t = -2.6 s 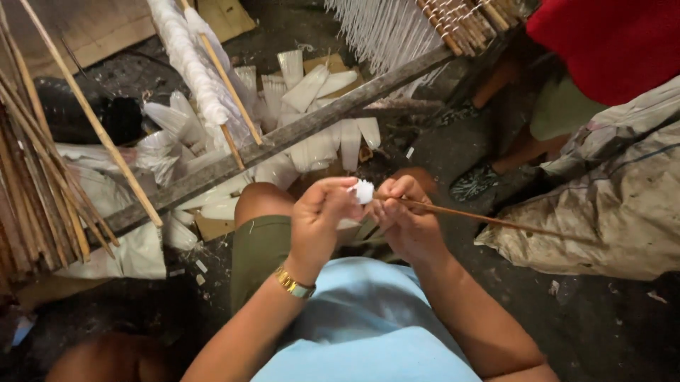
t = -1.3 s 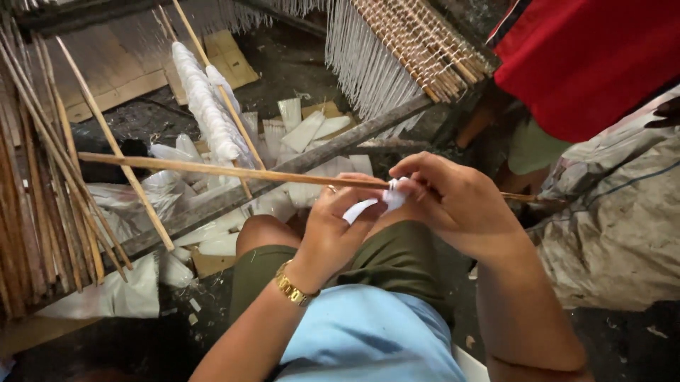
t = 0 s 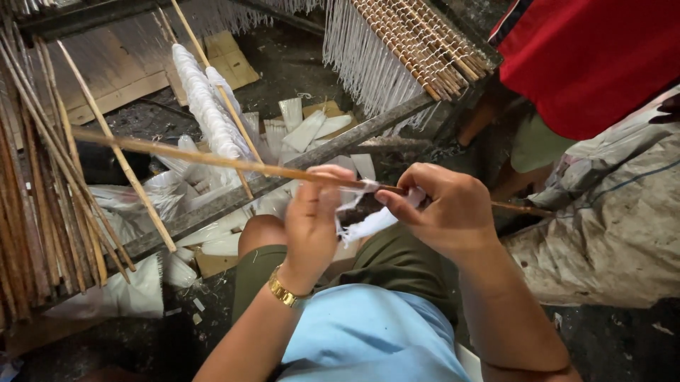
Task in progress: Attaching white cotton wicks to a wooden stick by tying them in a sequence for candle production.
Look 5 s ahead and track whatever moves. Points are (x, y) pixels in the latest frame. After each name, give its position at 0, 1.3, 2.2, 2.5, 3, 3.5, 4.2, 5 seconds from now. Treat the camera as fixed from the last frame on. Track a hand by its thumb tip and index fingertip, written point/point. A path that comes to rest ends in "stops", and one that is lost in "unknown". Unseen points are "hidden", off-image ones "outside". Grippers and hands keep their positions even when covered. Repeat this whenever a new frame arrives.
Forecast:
wooden stick: (317, 177) (331, 177) (343, 167) (326, 168) (350, 177) (379, 177) (354, 170) (394, 168)
bundle of white cotton wicks: (374, 221) (381, 208) (382, 210) (391, 208) (386, 208) (402, 214) (392, 209) (388, 211)
left hand: (342, 187)/(355, 181) (382, 204)/(381, 203) (348, 186)/(358, 180) (377, 205)/(386, 199) (366, 198)/(371, 192) (326, 177)/(333, 183) (324, 172)/(339, 179) (213, 146)/(231, 151)
right hand: (385, 192)/(401, 194) (396, 193)/(394, 184) (405, 185)/(404, 179) (418, 179)/(407, 183) (402, 192)/(409, 184) (417, 190)/(425, 185) (408, 182)/(406, 183) (445, 183)/(449, 183)

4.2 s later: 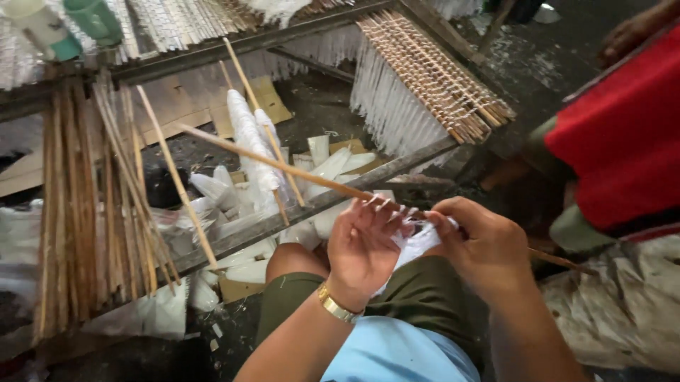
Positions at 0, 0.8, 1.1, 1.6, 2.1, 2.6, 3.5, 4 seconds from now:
wooden stick: (385, 203) (420, 203) (424, 189) (475, 88) (479, 93) (451, 141) (329, 185) (333, 178)
bundle of white cotton wicks: (419, 240) (413, 242) (457, 247) (521, 205) (559, 215) (506, 224) (460, 248) (452, 261)
left hand: (357, 203)/(370, 210) (267, 177)/(282, 181) (294, 177)/(307, 189) (300, 218)/(319, 234) (386, 145)/(392, 86) (421, 197)/(424, 190) (449, 242)/(457, 237) (393, 219)/(402, 205)
right hand: (434, 216)/(432, 216) (468, 219)/(471, 219) (479, 209)/(483, 205) (618, 135)/(619, 134) (641, 139)/(641, 137) (555, 173)/(558, 158) (494, 231)/(483, 222) (479, 227)/(484, 225)

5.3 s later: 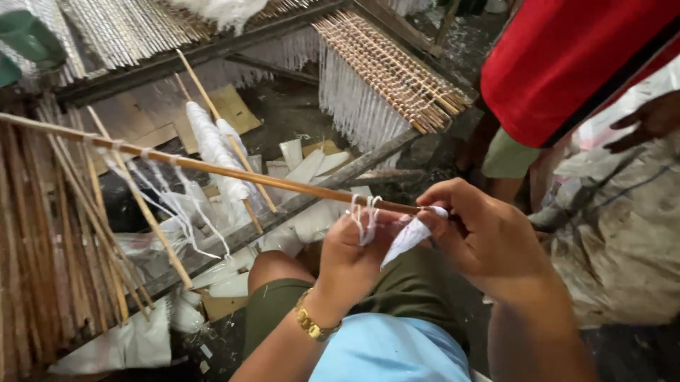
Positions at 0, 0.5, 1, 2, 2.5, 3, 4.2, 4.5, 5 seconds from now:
wooden stick: (266, 180) (269, 179) (260, 179) (339, 163) (370, 117) (393, 80) (395, 137) (393, 141) (371, 151)
bundle of white cotton wicks: (410, 233) (406, 238) (397, 238) (433, 224) (470, 206) (499, 192) (502, 218) (504, 227) (483, 228)
left hand: (397, 228)/(406, 223) (327, 206)/(330, 204) (353, 215)/(348, 201) (236, 175)/(248, 184) (273, 221)/(292, 237) (405, 193)/(425, 181) (199, 135)/(200, 92) (215, 138)/(215, 95) (369, 218)/(381, 205)
right hand: (425, 214)/(427, 201) (451, 218)/(428, 195) (428, 211)/(426, 197) (468, 194)/(464, 184) unknown

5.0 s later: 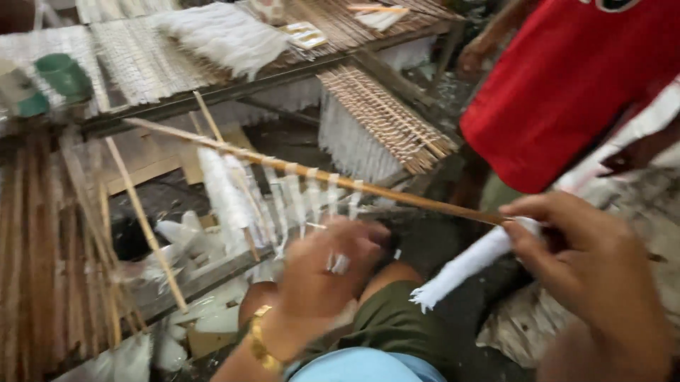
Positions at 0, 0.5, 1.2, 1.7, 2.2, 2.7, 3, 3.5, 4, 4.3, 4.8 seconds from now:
wooden stick: (372, 189) (299, 245) (295, 236) (309, 226) (305, 229) (291, 230) (279, 236) (262, 218) (233, 205) (231, 199) (232, 191)
bundle of white cotton wicks: (471, 260) (408, 292) (456, 288) (457, 308) (451, 290) (447, 307) (436, 313) (421, 285) (411, 273) (413, 278) (417, 273)
left hand: (370, 246)/(381, 236) (373, 250)/(391, 248) (451, 281)/(458, 279) (387, 264)/(401, 270) (439, 284)/(440, 277) (434, 292)/(443, 289) (409, 281)/(408, 250) (413, 272)/(418, 270) (334, 242)/(347, 234) (371, 264)/(372, 249) (350, 250)/(350, 247)
right hand: (510, 229)/(506, 216) (454, 260)/(444, 254) (465, 276)/(465, 261) (480, 273)/(474, 265) (481, 269)/(465, 263) (462, 273)/(465, 271) (466, 278)/(459, 276) (449, 254)/(433, 250) (435, 247)/(428, 240) (438, 247)/(431, 241) (441, 245)/(435, 238)

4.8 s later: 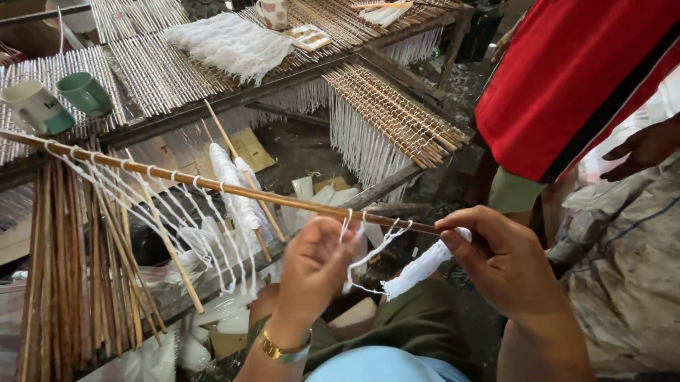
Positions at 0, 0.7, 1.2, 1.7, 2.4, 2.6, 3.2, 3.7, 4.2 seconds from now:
wooden stick: (234, 190) (205, 172) (195, 169) (214, 174) (346, 139) (332, 130) (272, 187) (221, 191) (220, 210)
bundle of white cotton wicks: (423, 265) (395, 277) (386, 268) (385, 269) (478, 252) (484, 250) (442, 278) (425, 261) (401, 256)
left hand: (354, 244)/(354, 241) (330, 218)/(346, 243) (331, 218)/(342, 237) (291, 217)/(304, 230) (277, 266)/(290, 285) (321, 279)/(331, 280) (341, 217)/(342, 198) (416, 255)/(418, 252) (379, 249)/(390, 245)
right hand: (447, 235)/(440, 228) (425, 231)/(418, 227) (410, 225)/(397, 218) (420, 226)/(405, 216) (519, 197)/(505, 188) (527, 189)/(513, 183) (486, 226)/(477, 218) (451, 228)/(434, 222) (422, 242)/(413, 231)

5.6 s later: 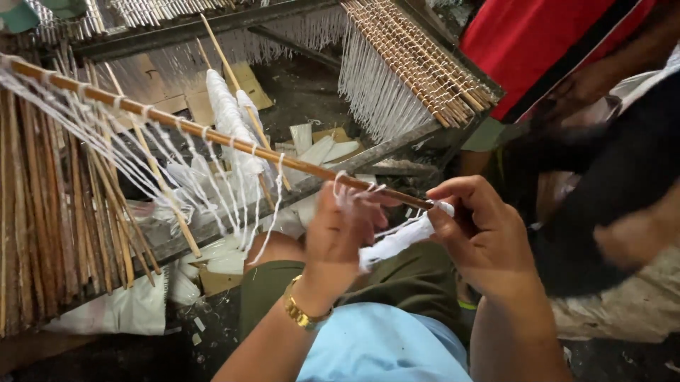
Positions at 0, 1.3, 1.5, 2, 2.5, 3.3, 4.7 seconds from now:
wooden stick: (223, 140) (200, 150) (183, 132) (193, 121) (239, 99) (255, 167) (217, 151)
bundle of white cotton wicks: (404, 238) (406, 242) (414, 230) (404, 222) (444, 228) (429, 254) (414, 234)
left hand: (363, 200)/(371, 198) (342, 208)/(361, 217) (345, 197)/(351, 231) (302, 175)/(316, 187) (356, 251)/(350, 258) (425, 232)/(429, 232) (410, 244)/(394, 224)
right hand: (435, 211)/(434, 197) (430, 212)/(416, 201) (421, 210)/(405, 198) (435, 196)/(424, 184) (486, 171)/(469, 158) (451, 221)/(435, 205) (434, 215)/(427, 206)

